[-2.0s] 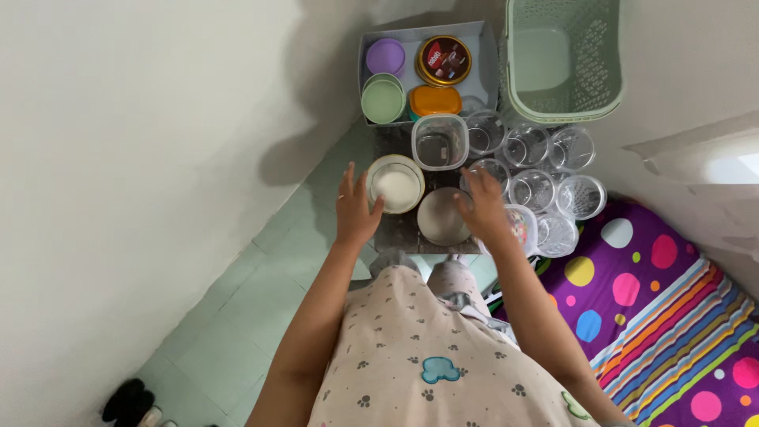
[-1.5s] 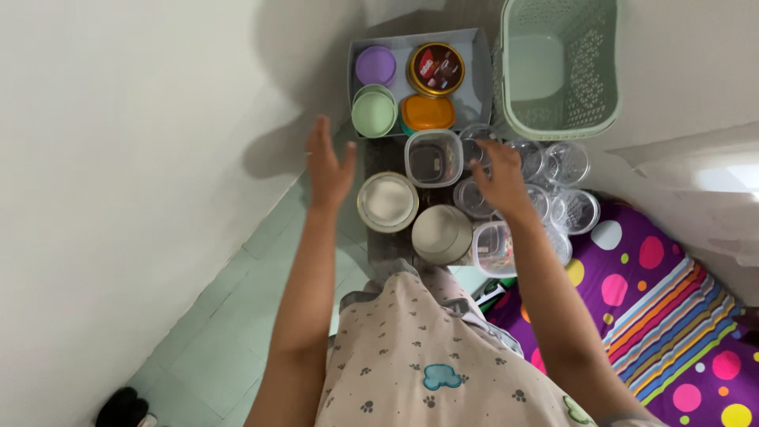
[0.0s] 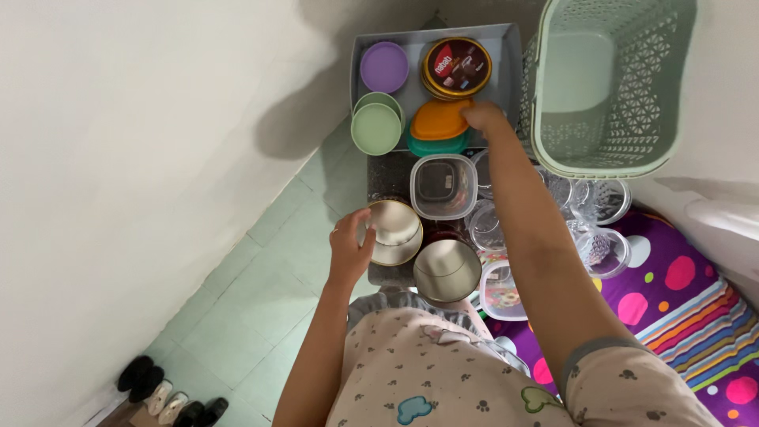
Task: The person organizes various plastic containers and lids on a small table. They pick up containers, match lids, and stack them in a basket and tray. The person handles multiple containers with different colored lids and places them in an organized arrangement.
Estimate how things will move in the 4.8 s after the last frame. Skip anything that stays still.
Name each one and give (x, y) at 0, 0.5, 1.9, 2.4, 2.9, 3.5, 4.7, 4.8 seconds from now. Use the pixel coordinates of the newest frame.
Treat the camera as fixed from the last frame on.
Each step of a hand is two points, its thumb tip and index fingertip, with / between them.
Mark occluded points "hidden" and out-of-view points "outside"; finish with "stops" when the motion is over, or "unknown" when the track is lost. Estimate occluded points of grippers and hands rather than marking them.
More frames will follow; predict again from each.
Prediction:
orange square lid: (441, 120) (449, 103) (544, 301) (557, 302) (561, 301) (555, 298) (554, 308) (553, 307)
left hand: (374, 226)/(368, 210) (376, 227)/(371, 208) (522, 303)/(512, 279) (560, 307)/(550, 275) (556, 299)/(538, 267) (544, 293)/(539, 267) (536, 280)/(538, 273) (536, 278)/(537, 272)
right hand: (458, 112)/(472, 120) (481, 103)/(480, 114) (568, 308)/(574, 309) (563, 305)/(572, 306) (563, 296)/(574, 269) (548, 287)/(571, 258) (547, 328)/(553, 331) (532, 322)/(524, 325)

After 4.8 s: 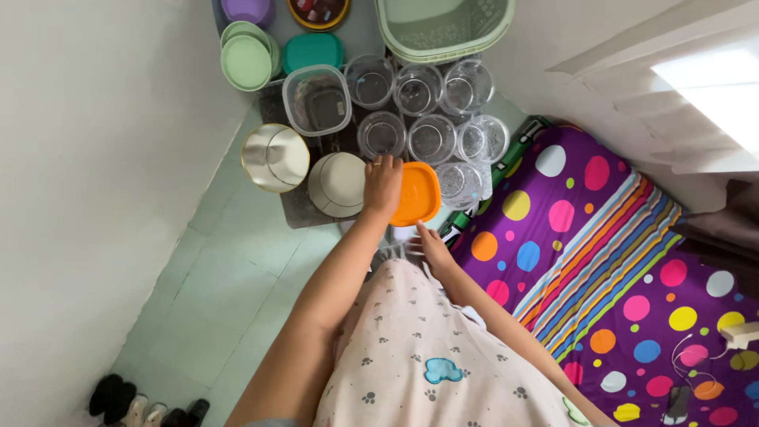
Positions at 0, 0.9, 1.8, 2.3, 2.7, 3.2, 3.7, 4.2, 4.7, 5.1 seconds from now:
orange square lid: (413, 193) (424, 185) outside outside outside outside outside stops
clear floral plastic container: hidden (406, 223) (429, 27) outside outside outside outside stops
teal square lid: (312, 52) (312, 52) (312, 52) (312, 52) (312, 52) (312, 52) (312, 52) (312, 52) (289, 60) outside
clear floral plastic container: (317, 101) (317, 101) (317, 101) (317, 101) (317, 101) (317, 101) (317, 101) (317, 101) (294, 109) (273, 84)
left hand: (396, 172)/(397, 167) (394, 202)/(389, 169) (316, 160)/(328, 155) (332, 107)/(342, 107) (332, 101)/(340, 104) (327, 102)/(333, 104) (256, 95)/(255, 90) (261, 104)/(243, 94) (265, 109)/(263, 105) (241, 87)/(240, 83)
right hand: (420, 224)/(417, 230) (460, 188)/(473, 207) (492, 47)/(473, 47) outside outside outside outside (305, 34)/(327, 29) (304, 41)/(312, 47) outside

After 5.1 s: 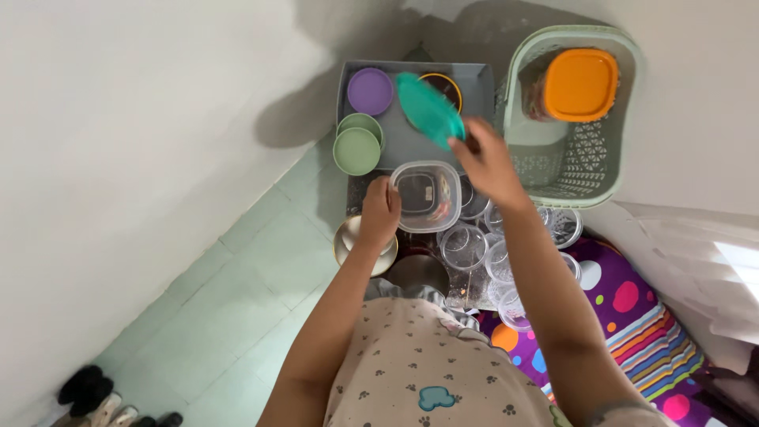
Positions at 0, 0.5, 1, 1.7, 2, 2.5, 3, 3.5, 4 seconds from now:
teal square lid: (429, 110) (489, 256) (556, 310) (535, 335) (526, 336) (533, 358) (545, 348) (579, 378) (608, 417)
clear floral plastic container: (425, 197) (432, 217) (505, 305) hidden hidden hidden hidden (572, 403) outside
left hand: (394, 189)/(393, 184) (419, 210)/(419, 197) (492, 269)/(491, 251) (490, 290)/(481, 295) (490, 296)/(480, 295) (530, 308)/(501, 293) (547, 282)/(508, 277) (541, 245)/(544, 249) (584, 262)/(581, 273)
right hand: (454, 144)/(454, 137) (519, 282)/(515, 271) (570, 304)/(587, 285) (570, 315)/(559, 306) (565, 281)/(544, 285) (566, 286)/(549, 287) (594, 262)/(568, 273) outside/(649, 367) outside/(682, 419)

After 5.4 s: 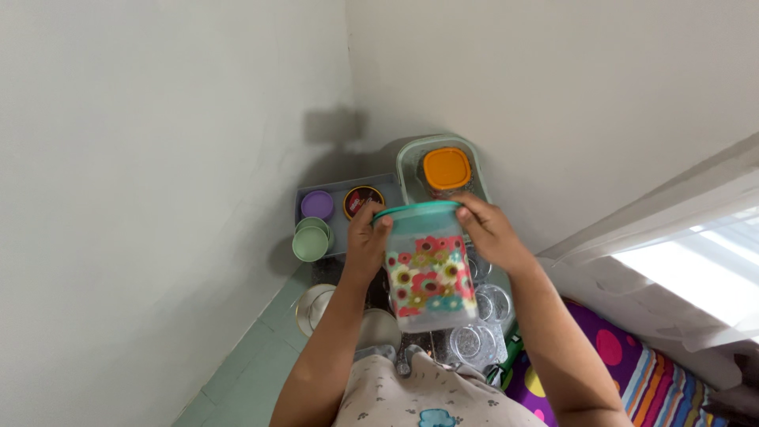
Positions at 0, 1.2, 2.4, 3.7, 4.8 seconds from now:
teal square lid: (419, 210) (423, 233) (420, 234) (449, 206) (452, 155)
clear floral plastic container: (429, 275) (424, 292) (422, 291) (418, 224) (446, 184)
left hand: (390, 215)/(387, 223) (421, 236)/(412, 232) (415, 239)/(410, 231) (419, 248)/(401, 224) (386, 266)/(381, 260)
right hand: (456, 205)/(443, 200) (434, 236)/(431, 232) (433, 236)/(428, 227) (472, 212)/(470, 206) (469, 163)/(494, 157)

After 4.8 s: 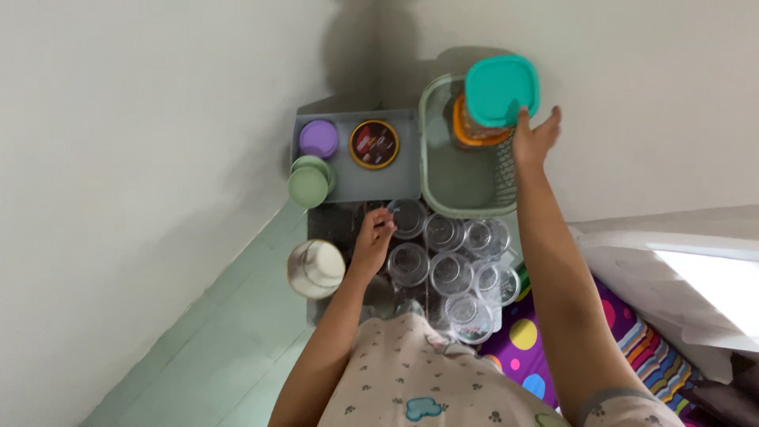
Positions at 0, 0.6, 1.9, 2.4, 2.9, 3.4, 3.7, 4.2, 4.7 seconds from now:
teal square lid: (502, 91) (535, 92) stops
clear floral plastic container: (483, 122) (506, 112) stops
round Nabati lid with yellow rim: (374, 144) (374, 144) (368, 137) (362, 150) (379, 257) (415, 318) (426, 302) (412, 251) (423, 232)
left hand: (390, 224)/(386, 212) (329, 273)/(321, 256) (364, 154)/(350, 144) (354, 173)/(337, 161) (341, 257)/(350, 231) (323, 296)/(324, 280) (318, 274)/(319, 273) (305, 224)/(307, 227) (303, 206)/(300, 217)
right hand: (521, 107)/(556, 103) (390, 249)/(413, 216) (390, 155)/(405, 144) (406, 172)/(414, 159) (429, 244)/(428, 233) (454, 310)/(453, 304) (467, 300)/(465, 295) (459, 246)/(455, 239) (453, 240)/(452, 237)

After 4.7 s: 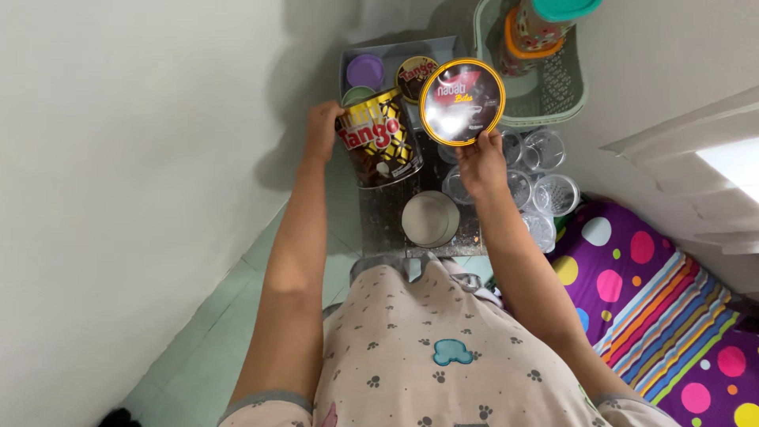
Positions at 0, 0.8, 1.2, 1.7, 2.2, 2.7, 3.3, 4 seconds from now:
round Nabati lid with yellow rim: (463, 102) (493, 133) (486, 153) (478, 155) (484, 126) (490, 82) (494, 108) (439, 152)
Tango wafer tin: (379, 139) (335, 140) (337, 147) (347, 154) stops
Nabati wafer tin: (431, 219) (431, 219) (431, 219) (431, 219) (400, 217) (427, 138) (428, 149) (416, 183)
left hand: (339, 107)/(336, 120) (357, 195)/(347, 190) (363, 199)/(356, 194) (362, 239)/(375, 223) (385, 228)/(384, 219) (382, 135)/(382, 127) (412, 167)/(373, 89) (410, 190)/(387, 120)
right hand: (485, 130)/(483, 127) (515, 161)/(511, 156) (511, 180)/(506, 177) (507, 180)/(502, 176) (515, 152)/(520, 130) (525, 108)/(513, 87) (509, 119)/(492, 91) (470, 129)/(462, 117)

